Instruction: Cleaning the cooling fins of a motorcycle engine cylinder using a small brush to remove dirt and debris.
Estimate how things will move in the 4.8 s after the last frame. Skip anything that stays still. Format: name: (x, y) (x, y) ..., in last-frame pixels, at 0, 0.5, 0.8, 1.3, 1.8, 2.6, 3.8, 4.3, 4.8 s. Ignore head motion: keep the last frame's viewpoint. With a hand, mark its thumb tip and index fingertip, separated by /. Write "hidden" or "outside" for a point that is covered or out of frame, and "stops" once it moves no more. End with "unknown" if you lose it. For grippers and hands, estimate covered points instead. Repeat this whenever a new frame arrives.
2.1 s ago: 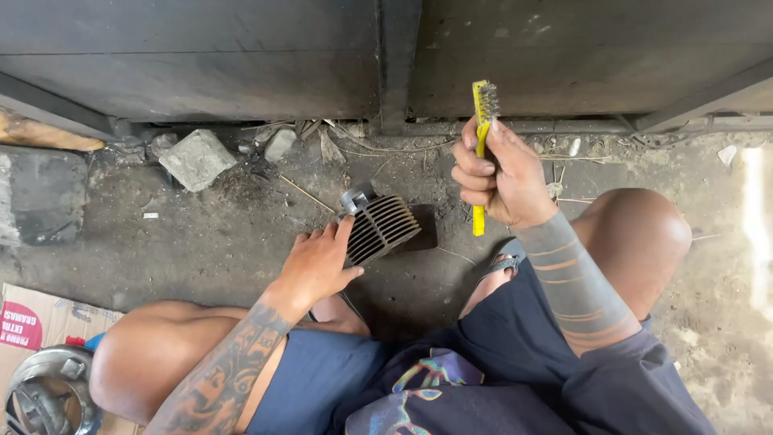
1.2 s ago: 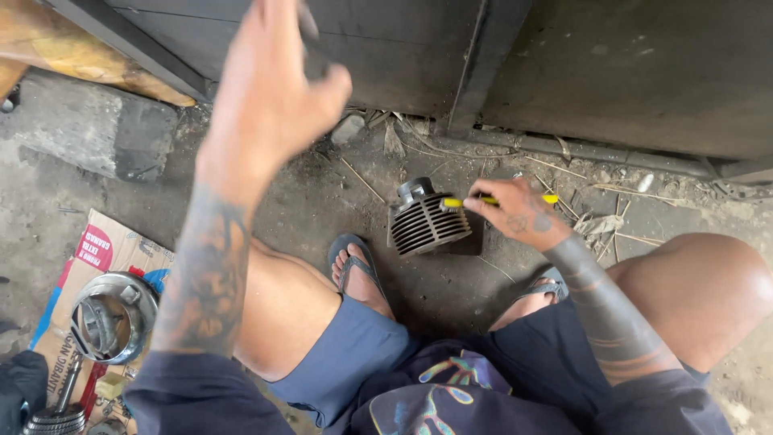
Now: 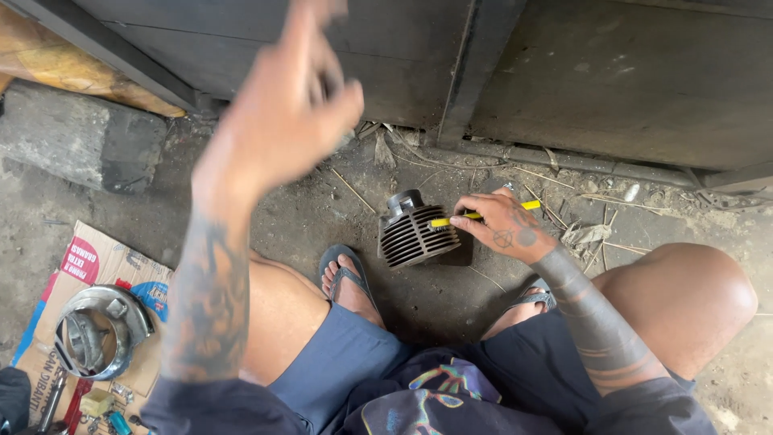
yellow-handled wire brush: (481, 215) (486, 226) (490, 216) (495, 201) (486, 200) (476, 207) (492, 216) (504, 217) (485, 231)
left hand: (349, 95)/(339, 1) (411, 257)/(396, 214) (405, 266)/(388, 221) (405, 266)/(391, 222) (404, 266)/(389, 221) (409, 269)/(393, 223) (405, 272)/(397, 223) stops
right hand: (455, 219)/(458, 220) (466, 242)/(465, 232) (464, 217)/(462, 220) (465, 194)/(467, 199) (456, 196)/(461, 199) (446, 226)/(444, 220) (454, 232)/(457, 225) (468, 231)/(474, 229) (450, 248)/(453, 245)

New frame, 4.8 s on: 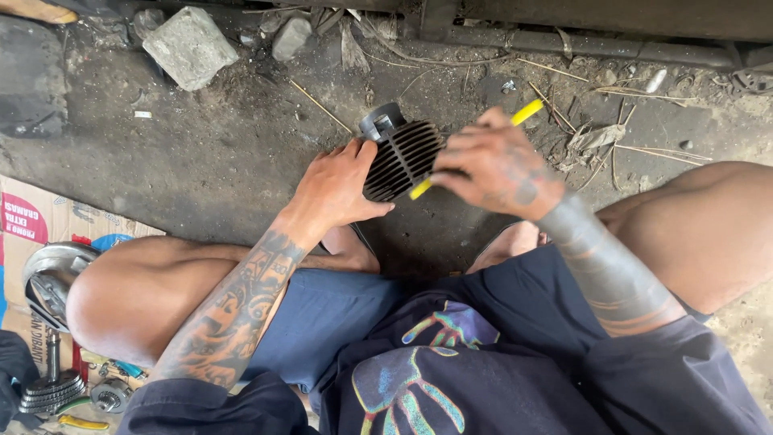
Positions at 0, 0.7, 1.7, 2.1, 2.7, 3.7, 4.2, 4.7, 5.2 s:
yellow-handled wire brush: (475, 150) (464, 99) (470, 109) (471, 120) (464, 131) (469, 98) (470, 121) (470, 111) (497, 70)
right hand: (433, 176)/(436, 172) (418, 116)/(428, 114) (416, 143)/(433, 136) (427, 152)/(431, 155) (423, 161)/(425, 162) (418, 124)/(437, 123) (425, 150)/(429, 145) (420, 135)/(434, 135) (438, 97)/(450, 93)

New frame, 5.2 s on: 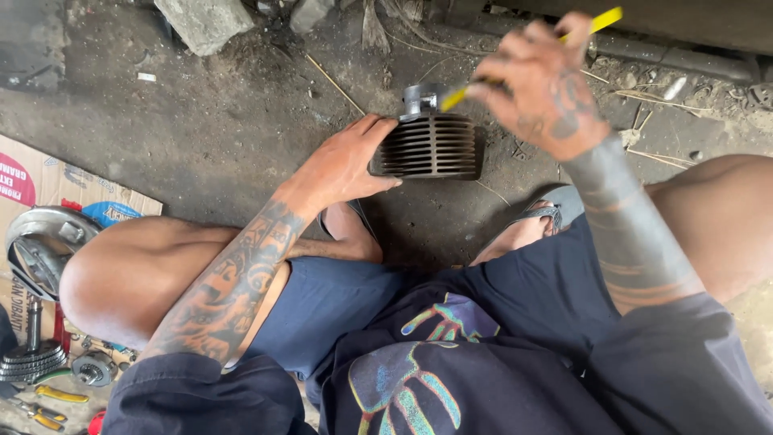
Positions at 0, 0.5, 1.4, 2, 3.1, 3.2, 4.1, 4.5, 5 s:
yellow-handled wire brush: (528, 59) (495, 95) (501, 93) (547, 61) (630, 178) (636, 187) (536, 108) (508, 109) (459, 110)
finned motorcycle engine cylinder: (428, 140) (428, 141) (427, 143) (423, 148) (422, 145) (419, 149) (402, 167) (402, 167) (394, 158)
left hand: (391, 182)/(394, 123) (392, 184)/(394, 124) (391, 183)/(388, 126) (390, 190)/(386, 132) (386, 213)/(379, 149) (382, 207)/(375, 153) (297, 258)/(307, 203) (363, 220)/(365, 151) (391, 218)/(371, 144)
right hand: (464, 83)/(477, 80) (444, 129)/(459, 125) (448, 130)/(464, 118) (490, 74)/(502, 63) (585, 196)/(575, 174) (602, 205)/(583, 179) (513, 128)/(497, 114) (475, 140)/(482, 130) (429, 159)/(448, 143)

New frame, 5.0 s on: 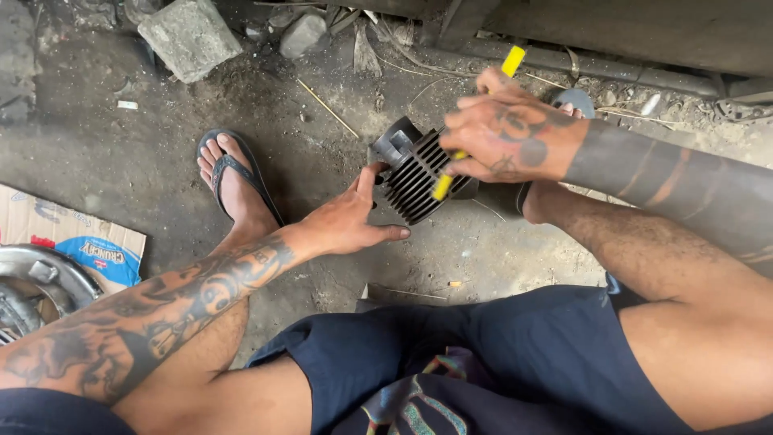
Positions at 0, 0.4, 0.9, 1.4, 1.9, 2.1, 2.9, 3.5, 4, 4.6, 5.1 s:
yellow-handled wire brush: (475, 126) (476, 134) (461, 112) (459, 93) (460, 103) (456, 95) (473, 116) (472, 126) (477, 116) (477, 88) (460, 91)
right hand: (447, 173)/(463, 158) (458, 175)/(458, 163) (435, 153)/(443, 137) (425, 133)/(436, 123) (430, 144)/(435, 137) (425, 138)/(435, 129) (446, 158)/(444, 144) (453, 169)/(452, 163) (456, 170)/(463, 152) (460, 131)/(457, 110) (445, 123)/(440, 106)

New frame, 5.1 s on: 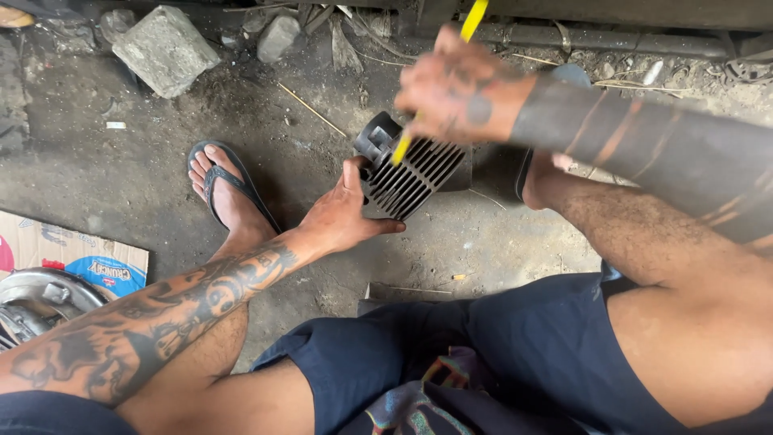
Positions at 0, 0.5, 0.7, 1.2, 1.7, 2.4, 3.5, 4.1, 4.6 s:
yellow-handled wire brush: (437, 80) (463, 75) (471, 60) (460, 83) (464, 71) (462, 72) (490, 70) (458, 92) (491, 43)
right hand: (426, 113)/(418, 97) (438, 114)/(454, 93) (445, 105)/(452, 88) (432, 117)/(440, 107) (434, 115)/(444, 99) (435, 116)/(444, 101) (448, 110)/(457, 98) (435, 125)/(440, 110) (463, 93)/(470, 70)

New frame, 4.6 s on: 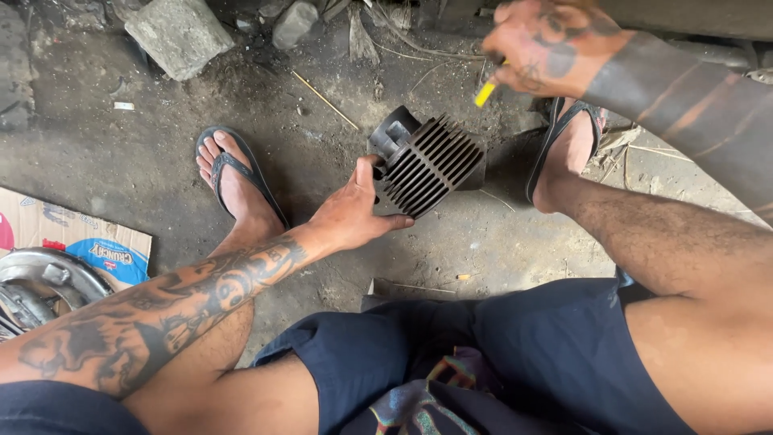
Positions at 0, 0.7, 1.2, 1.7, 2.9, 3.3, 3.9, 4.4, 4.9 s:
yellow-handled wire brush: (522, 43) (505, 96) (554, 71) (528, 98) (516, 108) (528, 96) (564, 80) (494, 124) (483, 140)
left hand: (408, 223)/(375, 159) (398, 215)/(377, 177) (391, 208)/(374, 143) (386, 202)/(368, 141) (380, 190)/(356, 139) (375, 197)/(356, 139) (372, 202)/(341, 167) (386, 206)/(346, 176) (410, 189)/(361, 165)
right hand: (489, 93)/(497, 70) (487, 133)/(487, 114) (517, 113)/(513, 90) (482, 119)/(504, 126) (487, 136)/(491, 124) (499, 121)/(508, 116) (527, 92)/(529, 98) (477, 112)/(481, 123) (466, 133)/(461, 134)

